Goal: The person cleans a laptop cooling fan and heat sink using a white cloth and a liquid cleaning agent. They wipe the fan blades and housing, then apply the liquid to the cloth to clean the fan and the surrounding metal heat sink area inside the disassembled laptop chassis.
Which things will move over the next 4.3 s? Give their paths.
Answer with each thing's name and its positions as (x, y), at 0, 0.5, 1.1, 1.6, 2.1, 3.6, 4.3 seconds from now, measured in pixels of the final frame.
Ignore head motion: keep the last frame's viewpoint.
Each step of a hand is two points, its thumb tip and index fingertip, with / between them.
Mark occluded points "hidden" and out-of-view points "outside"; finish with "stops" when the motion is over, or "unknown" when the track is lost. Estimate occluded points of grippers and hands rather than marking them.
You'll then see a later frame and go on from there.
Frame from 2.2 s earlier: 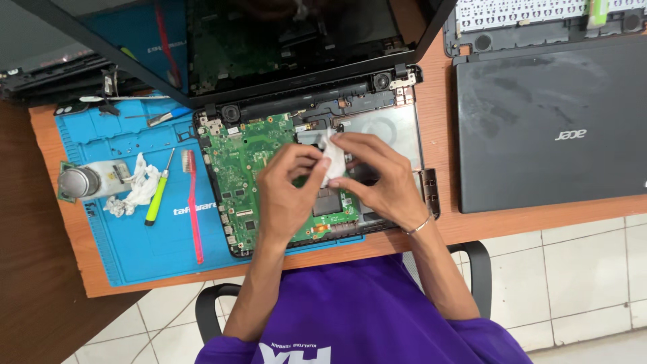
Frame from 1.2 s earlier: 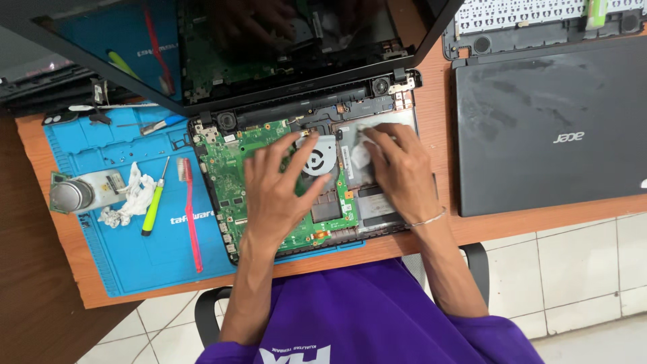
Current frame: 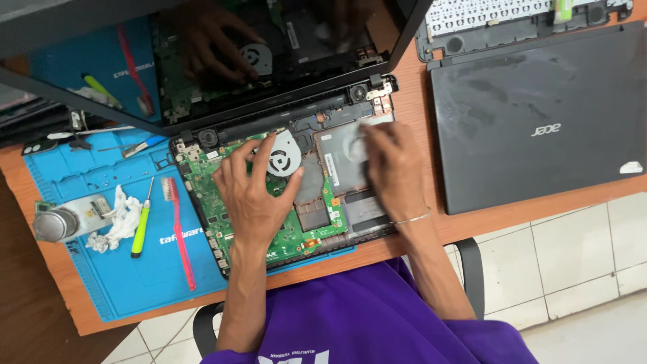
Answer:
small white cleaning cloth: (359, 145) (367, 146) (382, 143) (385, 134) (387, 141) (394, 160) (389, 124)
right hand: (373, 142)/(363, 127) (380, 144)/(370, 128) (389, 144)/(385, 128) (392, 133)/(390, 118) (393, 140)/(389, 123) (397, 155)/(389, 141) (401, 116)/(395, 102)

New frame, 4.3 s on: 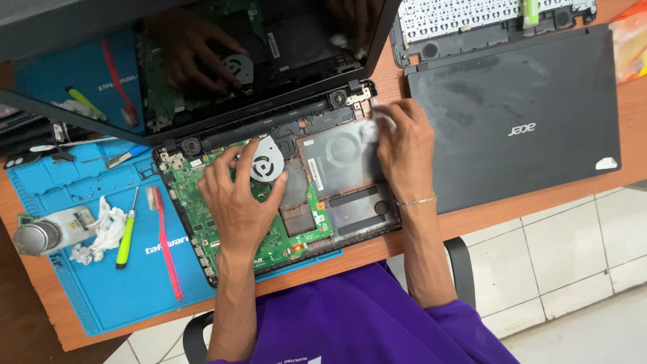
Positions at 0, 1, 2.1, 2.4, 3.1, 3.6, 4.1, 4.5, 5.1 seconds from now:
small white cleaning cloth: (372, 127) (372, 124) (386, 164) (348, 169) (334, 138) (316, 150) (336, 146) (336, 157) (322, 162)
right hand: (383, 119)/(377, 106) (380, 115)/(376, 100) (394, 161)/(383, 149) (353, 160)/(341, 148) (349, 133)/(337, 116) (331, 148)/(313, 130) (346, 142)/(331, 125) (347, 157)/(330, 136) (337, 157)/(322, 138)

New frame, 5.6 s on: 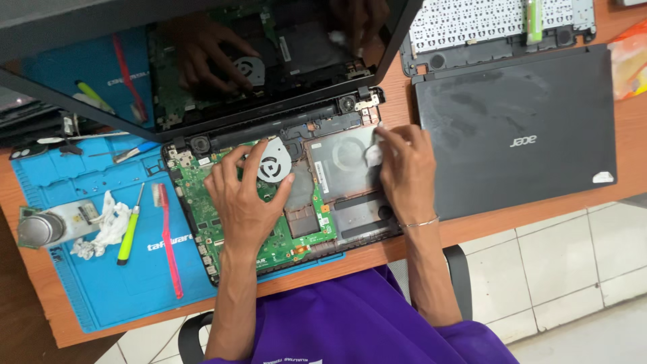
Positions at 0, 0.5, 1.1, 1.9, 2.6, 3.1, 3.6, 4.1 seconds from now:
small white cleaning cloth: (374, 153) (380, 155) (335, 172) (373, 167) (378, 177) (333, 192) (400, 170) (332, 190)
right hand: (387, 146)/(379, 128) (388, 151)/(382, 131) (343, 162)/(333, 149) (384, 159)/(374, 144) (384, 172)/(374, 161) (342, 191)/(328, 178) (402, 167)/(396, 153) (340, 185)/(328, 171)

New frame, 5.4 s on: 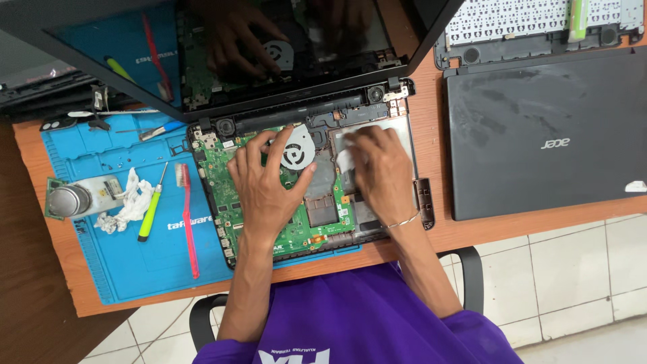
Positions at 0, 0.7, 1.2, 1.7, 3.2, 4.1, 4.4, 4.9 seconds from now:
small white cleaning cloth: (345, 160) (339, 157) (395, 150) (363, 155) (369, 148) (376, 152) (388, 156) (397, 149)
right hand: (355, 149)/(348, 137) (350, 153)/(338, 134) (411, 148)/(404, 122) (378, 155)/(370, 129) (383, 143)/(379, 123) (390, 151)/(382, 122) (403, 153)/(397, 130) (410, 148)/(407, 126)

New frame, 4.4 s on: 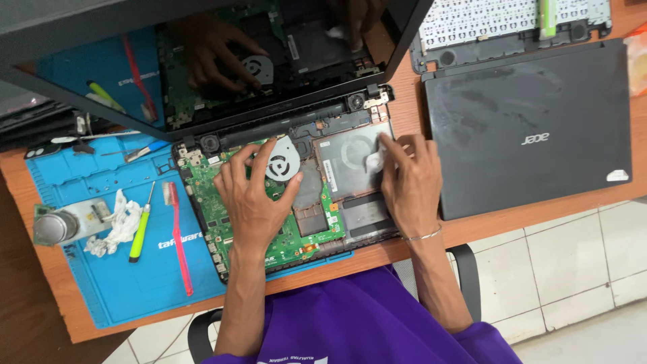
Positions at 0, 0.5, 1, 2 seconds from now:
small white cleaning cloth: (374, 161) (382, 153) (381, 145) (389, 171)
right hand: (388, 157)/(381, 135) (395, 152)/(390, 130) (394, 140)/(393, 122) (403, 167)/(394, 147)

